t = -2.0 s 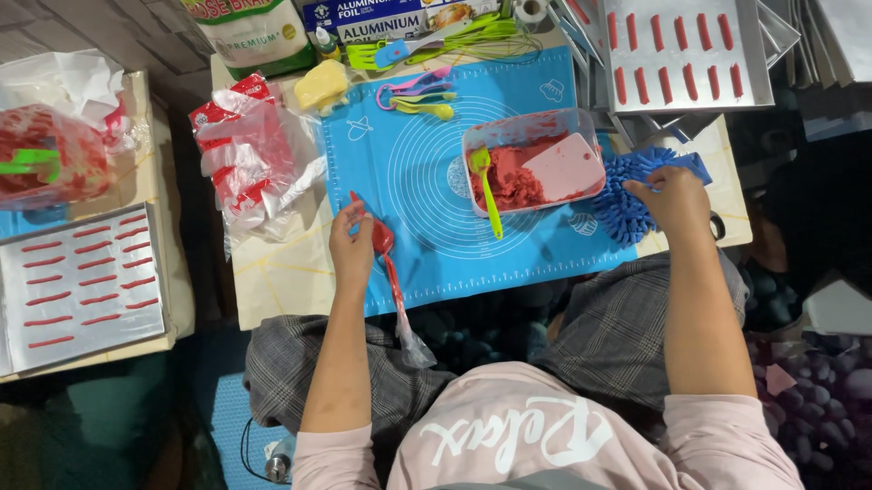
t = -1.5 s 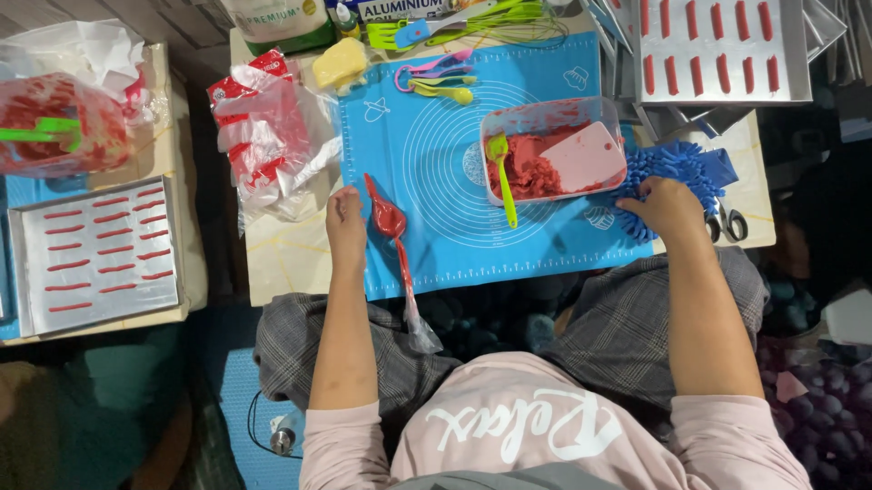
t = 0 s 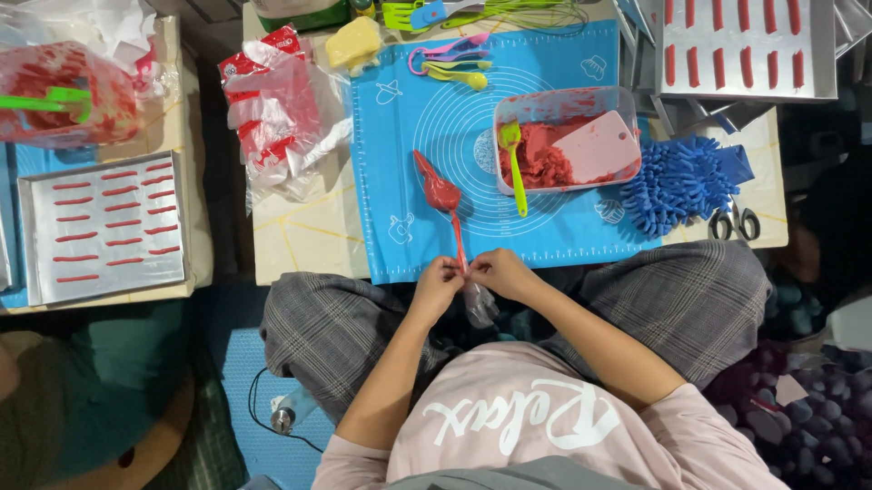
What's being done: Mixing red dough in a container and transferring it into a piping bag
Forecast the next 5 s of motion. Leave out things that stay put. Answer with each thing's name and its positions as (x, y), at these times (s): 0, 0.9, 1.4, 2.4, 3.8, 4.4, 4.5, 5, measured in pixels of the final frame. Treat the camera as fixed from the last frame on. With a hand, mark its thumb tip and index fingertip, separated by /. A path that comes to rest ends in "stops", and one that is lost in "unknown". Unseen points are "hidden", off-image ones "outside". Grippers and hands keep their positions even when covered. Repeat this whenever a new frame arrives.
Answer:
clear piping bag with red dough: (452, 215) (453, 222) (454, 223) (468, 230) (470, 241) (462, 249) (464, 247) (457, 242)
left hand: (464, 280)/(461, 267) (481, 267)/(470, 263) (475, 266)/(471, 265) (455, 206)/(431, 209) (451, 188)/(439, 187) (460, 200)/(427, 187) (464, 227)/(437, 222) (435, 235)/(439, 232)
right hand: (471, 276)/(473, 278) (505, 246)/(493, 243) (493, 259)/(488, 255) (498, 242)/(496, 238) (516, 245)/(515, 246) (492, 251)/(498, 247) (492, 249)/(495, 243) (507, 229)/(506, 222)

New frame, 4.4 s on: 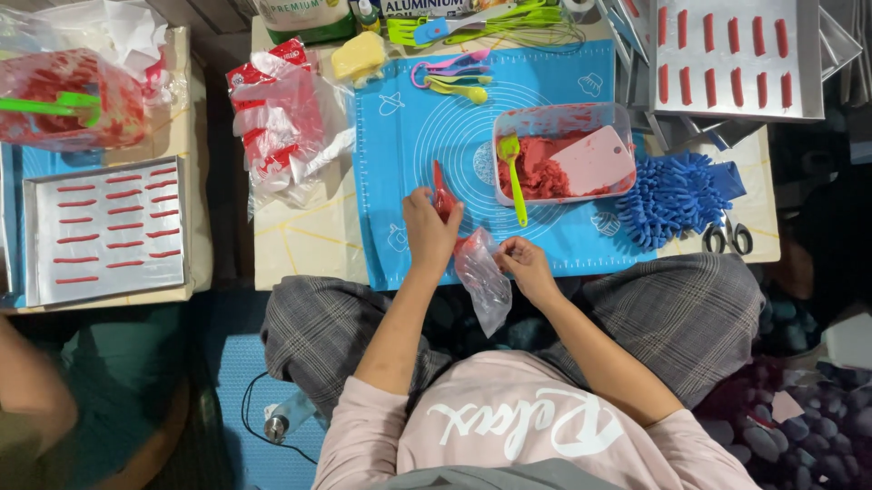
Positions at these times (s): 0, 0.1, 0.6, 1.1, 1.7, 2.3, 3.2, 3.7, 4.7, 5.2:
clear piping bag with red dough: (466, 248) (468, 246) (460, 241) (456, 241) (455, 240) (452, 238) (452, 236) (460, 231) stops
left hand: (462, 205)/(429, 191) (466, 231)/(439, 225) (437, 239)/(441, 236) (453, 227)/(452, 230) (436, 218)/(434, 214) (441, 238)/(440, 235) (426, 201)/(439, 213) (451, 214)/(458, 211) (453, 206)/(454, 203) (440, 199)/(443, 195)
right hand: (493, 256)/(499, 252) (493, 253)/(496, 248) (508, 234)/(507, 227) (491, 252)/(487, 245) (504, 232)/(486, 229) (475, 220)/(468, 218) (485, 212)/(477, 206) (502, 227)/(492, 225) (468, 226)/(476, 221) (482, 227)/(484, 221)

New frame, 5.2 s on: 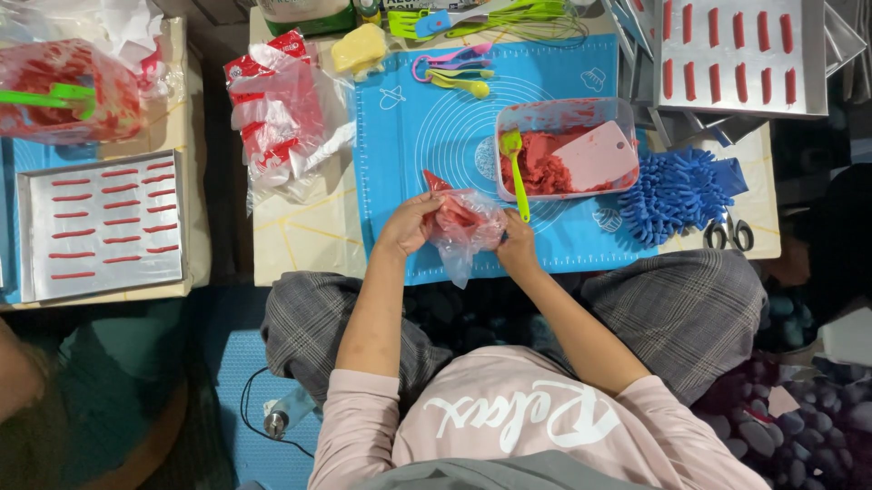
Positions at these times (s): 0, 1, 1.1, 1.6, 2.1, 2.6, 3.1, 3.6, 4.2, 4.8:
clear piping bag with red dough: (461, 225) (482, 217) stops
blue microfiber cleaning mitt: (677, 192) (671, 193) (672, 196) (671, 190) (653, 223) (545, 305) (346, 153) (357, 215) (368, 209) (364, 222)
left hand: (441, 197)/(443, 194) (382, 175)/(415, 165) (385, 173)/(418, 164) (413, 179)/(444, 173) (524, 267)/(535, 249) (524, 306)/(533, 283) (359, 187)/(356, 169) (390, 235)/(378, 227) (402, 228)/(373, 209) (526, 226)/(529, 214)
right hand: (483, 225)/(485, 219) (654, 209)/(690, 175) (654, 215)/(669, 191) (689, 186)/(715, 183) (671, 228)/(674, 224) (632, 251)/(629, 250) (678, 212)/(672, 214) (648, 208)/(648, 201) (619, 140)/(625, 133) (609, 143)/(621, 132)

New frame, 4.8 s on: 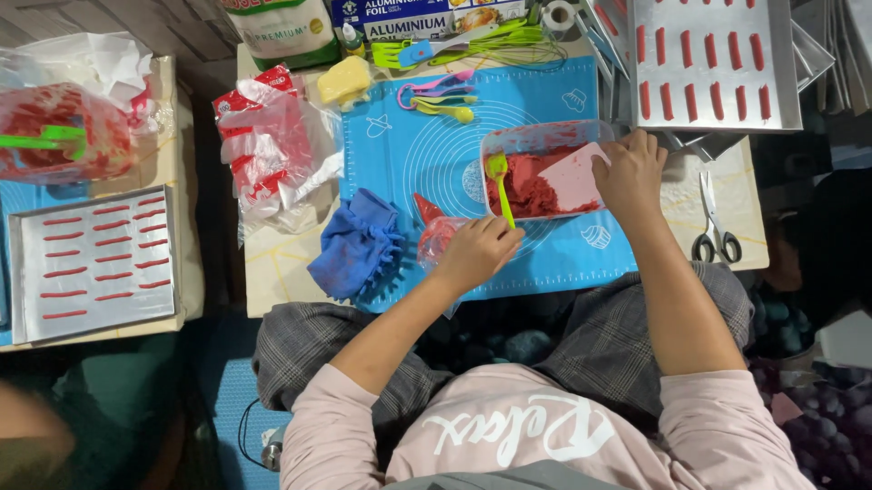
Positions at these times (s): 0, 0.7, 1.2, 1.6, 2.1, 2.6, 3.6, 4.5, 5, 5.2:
clear piping bag with red dough: (436, 237) (436, 237) (436, 237) (436, 237) (436, 237) (436, 237) (441, 250) (452, 251) (441, 250) (444, 247)
small lime green spatula: (501, 192) (486, 119) stops
pink plastic dough scraper: (574, 176) (573, 178) (556, 173) (531, 178) (523, 185) (526, 179) (587, 167) stops
left hand: (515, 242)/(517, 230) (469, 175)/(467, 161) (488, 206)/(477, 184) (486, 207)/(474, 185) (485, 204)/(475, 187) (482, 203)/(471, 189) (409, 239)/(421, 235) (429, 239)/(433, 236) (429, 232)/(436, 225) (419, 243)/(425, 232)
right hand: (594, 159)/(605, 148) (583, 171)/(584, 160) (570, 162)/(566, 151) (541, 166)/(538, 158) (533, 171)/(530, 163) (542, 164)/(538, 155) (615, 151)/(619, 143) (497, 258)/(486, 246) (485, 262)/(488, 272) (496, 231)/(483, 227)

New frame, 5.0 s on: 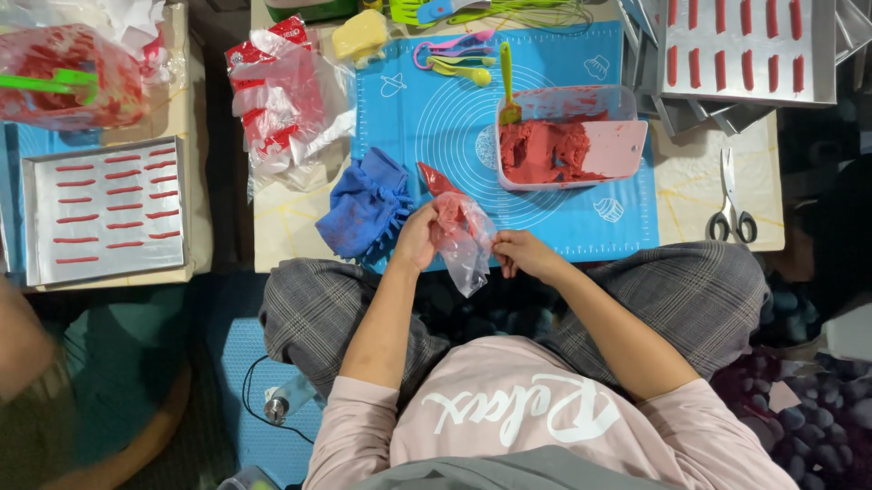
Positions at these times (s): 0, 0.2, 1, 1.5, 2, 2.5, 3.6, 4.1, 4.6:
pink plastic dough scraper: (610, 148) (610, 148) (610, 148) (601, 149) (624, 146) (542, 211) (492, 219) (481, 206) (490, 205)
left hand: (440, 213)/(447, 206) (429, 224)/(436, 212) (425, 210)/(436, 218) (448, 210)/(450, 206) (446, 211)/(449, 205) (448, 210)/(452, 204) (453, 215)/(457, 203) (461, 233)/(463, 225) (457, 238)/(463, 229)
right hand: (496, 245)/(498, 255) (509, 213)/(495, 209) (546, 198)/(543, 194) (615, 144)/(631, 134) (650, 148)/(655, 142) (566, 209)/(568, 200) (508, 219)/(501, 217) (497, 199)/(489, 190) (497, 194)/(494, 181)

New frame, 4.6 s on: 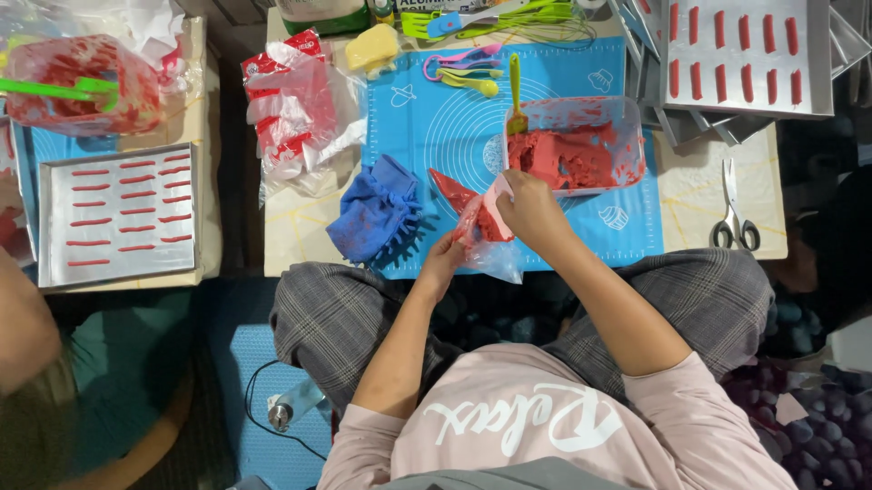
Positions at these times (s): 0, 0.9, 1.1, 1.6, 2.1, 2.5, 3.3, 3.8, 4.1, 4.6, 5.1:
clear piping bag with red dough: (474, 222) (447, 213) stops
small lime green spatula: (515, 95) (515, 95) (515, 95) (515, 95) (574, 106) (537, 208) (529, 246) (516, 239) (517, 230) (513, 246) (512, 225)
pink plastic dough scraper: (499, 207) (500, 229) (489, 239) (487, 246) (491, 245) (495, 246) (492, 242) (493, 244) (497, 246) (487, 245) (485, 251)
left hand: (464, 240)/(470, 231) (471, 255)/(473, 265) (486, 261)/(498, 275) (480, 266)/(480, 278) (490, 263)/(496, 275) (497, 260)/(498, 274) (501, 262)/(499, 277) (501, 267)/(503, 276) (503, 267)/(503, 276) (488, 258)/(492, 267) (486, 267)/(485, 279)
right hand: (505, 196)/(503, 184) (516, 222)/(515, 198) (508, 239)/(515, 227) (541, 113)/(548, 91) (580, 91)/(584, 89) (555, 205)/(558, 202) (544, 249)/(545, 244) (529, 241)/(533, 238) (530, 229)/(533, 228) (522, 252)/(525, 251) (523, 227)/(524, 226)

